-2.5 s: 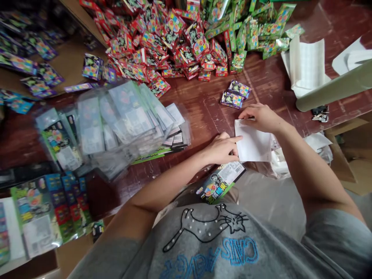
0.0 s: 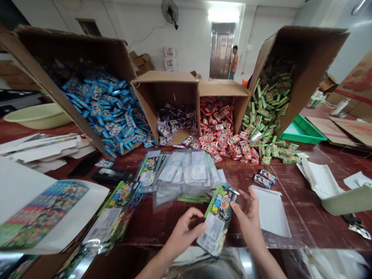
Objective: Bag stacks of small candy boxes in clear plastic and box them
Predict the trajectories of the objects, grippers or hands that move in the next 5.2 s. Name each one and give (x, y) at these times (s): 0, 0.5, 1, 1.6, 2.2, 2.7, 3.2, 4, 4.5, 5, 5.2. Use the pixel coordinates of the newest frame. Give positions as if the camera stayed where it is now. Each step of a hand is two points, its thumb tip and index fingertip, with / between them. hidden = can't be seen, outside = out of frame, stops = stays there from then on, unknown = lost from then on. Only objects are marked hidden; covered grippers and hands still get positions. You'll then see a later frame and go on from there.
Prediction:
clear candy bag with black and green card: (217, 219) (208, 245) (201, 243) (199, 246) (196, 243) (197, 248) (197, 247) (205, 252) (170, 219) (106, 207) (103, 208)
stack of bagged candy boxes: (113, 215) (113, 215) (113, 215) (113, 215) (113, 215) (113, 215) (113, 215) (113, 215) (113, 215) (113, 215) (120, 220)
left hand: (208, 220)/(203, 212) (209, 235)/(205, 210) (195, 213)/(194, 210) (196, 219)/(198, 221) (193, 221)/(195, 219) (198, 221)/(200, 222) (198, 228)/(198, 223) (206, 231)/(206, 224) (145, 222)/(139, 205) (90, 228)/(86, 235) (103, 227)/(87, 235)
right hand: (232, 202)/(245, 188) (224, 226)/(231, 197) (214, 219)/(224, 192) (208, 222)/(211, 193) (210, 220)/(215, 191) (209, 222)/(214, 194) (213, 230)/(217, 196) (210, 224)/(212, 220) (182, 192)/(183, 191) (125, 186)/(127, 187) (124, 190)/(129, 194)

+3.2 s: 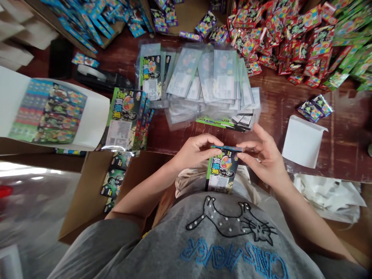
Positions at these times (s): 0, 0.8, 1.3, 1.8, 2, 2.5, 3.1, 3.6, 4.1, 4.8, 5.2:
clear candy bag with black and green card: (222, 169) (226, 170) (200, 141) (109, 117) (108, 118) (111, 132) (129, 120) (132, 118) (120, 123) (133, 116) (123, 127)
stack of bagged candy boxes: (128, 119) (128, 119) (128, 119) (128, 119) (132, 132) (146, 143) (151, 132) (148, 131) (137, 134) (137, 133) (128, 141)
left hand: (222, 153)/(221, 148) (227, 154)/(227, 148) (158, 143)/(144, 121) (97, 137)/(103, 140) (113, 138)/(107, 140) (118, 148)/(130, 146) (105, 131)/(131, 137) (92, 131)/(128, 137) (122, 159)/(84, 139) (140, 156)/(114, 119) (84, 160)/(80, 129)
right hand: (240, 157)/(254, 124) (232, 149)/(234, 146) (203, 111)/(202, 111) (120, 95)/(124, 96) (121, 100)/(131, 106) (118, 131)/(120, 124) (130, 123)/(133, 117) (127, 121)/(128, 117) (154, 142)/(114, 117) (139, 148)/(126, 97) (145, 151)/(111, 126)

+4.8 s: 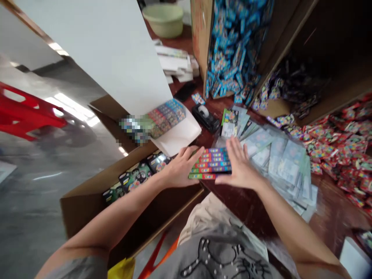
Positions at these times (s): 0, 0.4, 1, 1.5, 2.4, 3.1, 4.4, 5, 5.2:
clear candy bag with black and green card: (214, 151) (203, 155) (168, 126) (172, 125) (174, 130) (174, 130) (174, 130) hidden hidden
stack of bagged candy boxes: (210, 165) (203, 168) (172, 139) (174, 135) (179, 138) stops
clear candy bag with black and green card: (230, 122) (230, 122) (230, 122) (230, 122) (230, 122) (256, 161) (267, 207) (259, 199) (259, 199)
left hand: (198, 181)/(204, 148) (181, 170)/(184, 144) (173, 162)/(180, 156) (172, 164)/(181, 159) (178, 153)/(171, 138) (270, 161)/(261, 154) (269, 209)/(263, 192) (251, 104)/(242, 97) (250, 102)/(242, 90)
right hand: (212, 181)/(222, 141) (205, 180)/(197, 150) (176, 152)/(157, 123) (179, 146)/(158, 126) (203, 138)/(208, 115) (306, 208)/(305, 197) (285, 205)/(271, 201) (274, 130)/(291, 117) (264, 123)/(278, 112)

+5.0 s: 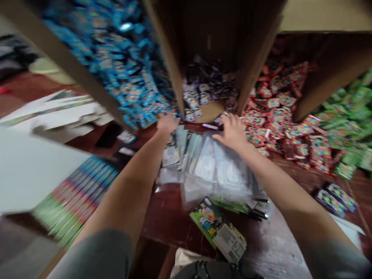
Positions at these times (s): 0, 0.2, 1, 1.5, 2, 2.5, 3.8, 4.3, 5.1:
clear candy bag with black and green card: (218, 230) (218, 230) (218, 230) (218, 230) (218, 230) (222, 241) (225, 239) (232, 238) (241, 231)
blue candy box: hidden hidden (259, 228) (277, 244) (265, 224) (268, 235) (258, 247) hidden hidden
purple candy box: hidden hidden hidden (291, 215) (295, 229) (286, 232) (272, 252) (264, 246) hidden
left hand: (180, 119)/(170, 115) (180, 116)/(168, 107) (245, 212)/(258, 217) (278, 262)/(280, 221) (274, 236)/(257, 212) (262, 243)/(275, 221) (233, 252)/(237, 221) (237, 252)/(242, 221) (243, 242)/(250, 214)
right hand: (212, 135)/(221, 116) (203, 130)/(212, 113) (278, 171)/(274, 159) (302, 227)/(285, 191) (293, 241)/(281, 204) (279, 245)/(281, 208) (257, 267)/(253, 231) (270, 265)/(262, 230) (274, 237)/(273, 208)

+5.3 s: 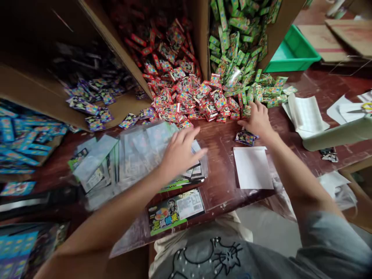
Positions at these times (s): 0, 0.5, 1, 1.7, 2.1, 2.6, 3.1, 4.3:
clear candy bag with black and green card: (176, 212) (176, 212) (175, 207) (172, 212) (178, 209) (179, 211) (182, 210) (201, 223)
red candy box: hidden (205, 138) (217, 190) (213, 196) (208, 203) (206, 203) hidden hidden
green candy box: hidden (253, 146) (229, 186) (225, 193) (219, 202) (214, 201) (209, 198) hidden
left hand: (203, 151)/(199, 131) (200, 141)/(203, 129) (218, 200)/(220, 174) (212, 213)/(211, 187) (188, 222)/(189, 194) (191, 223)/(190, 196) (190, 219)/(189, 193) (198, 210)/(190, 188)
right hand: (237, 124)/(243, 107) (256, 138)/(254, 133) (230, 203)/(225, 171) (220, 210)/(213, 179) (213, 214)/(205, 191) (218, 217)/(207, 194) (217, 207)/(202, 191) (208, 201)/(205, 191)

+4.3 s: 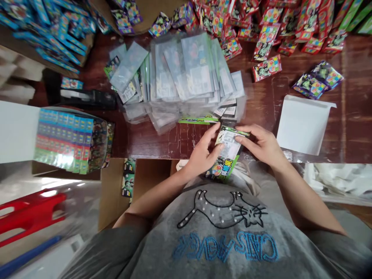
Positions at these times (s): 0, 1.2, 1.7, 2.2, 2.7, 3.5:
white sticker sheet: (303, 125) (303, 125) (303, 125) (307, 125) (314, 116) (280, 140)
left hand: (223, 145)/(219, 123) (220, 135)/(218, 136) (226, 136)/(224, 135) (309, 141)/(309, 129) (298, 125)/(292, 107) (287, 108)/(274, 115)
right hand: (237, 140)/(235, 130) (233, 139)/(234, 139) (280, 126)/(280, 116) (320, 112)/(333, 96) (280, 149)/(280, 145) (301, 127)/(301, 131)

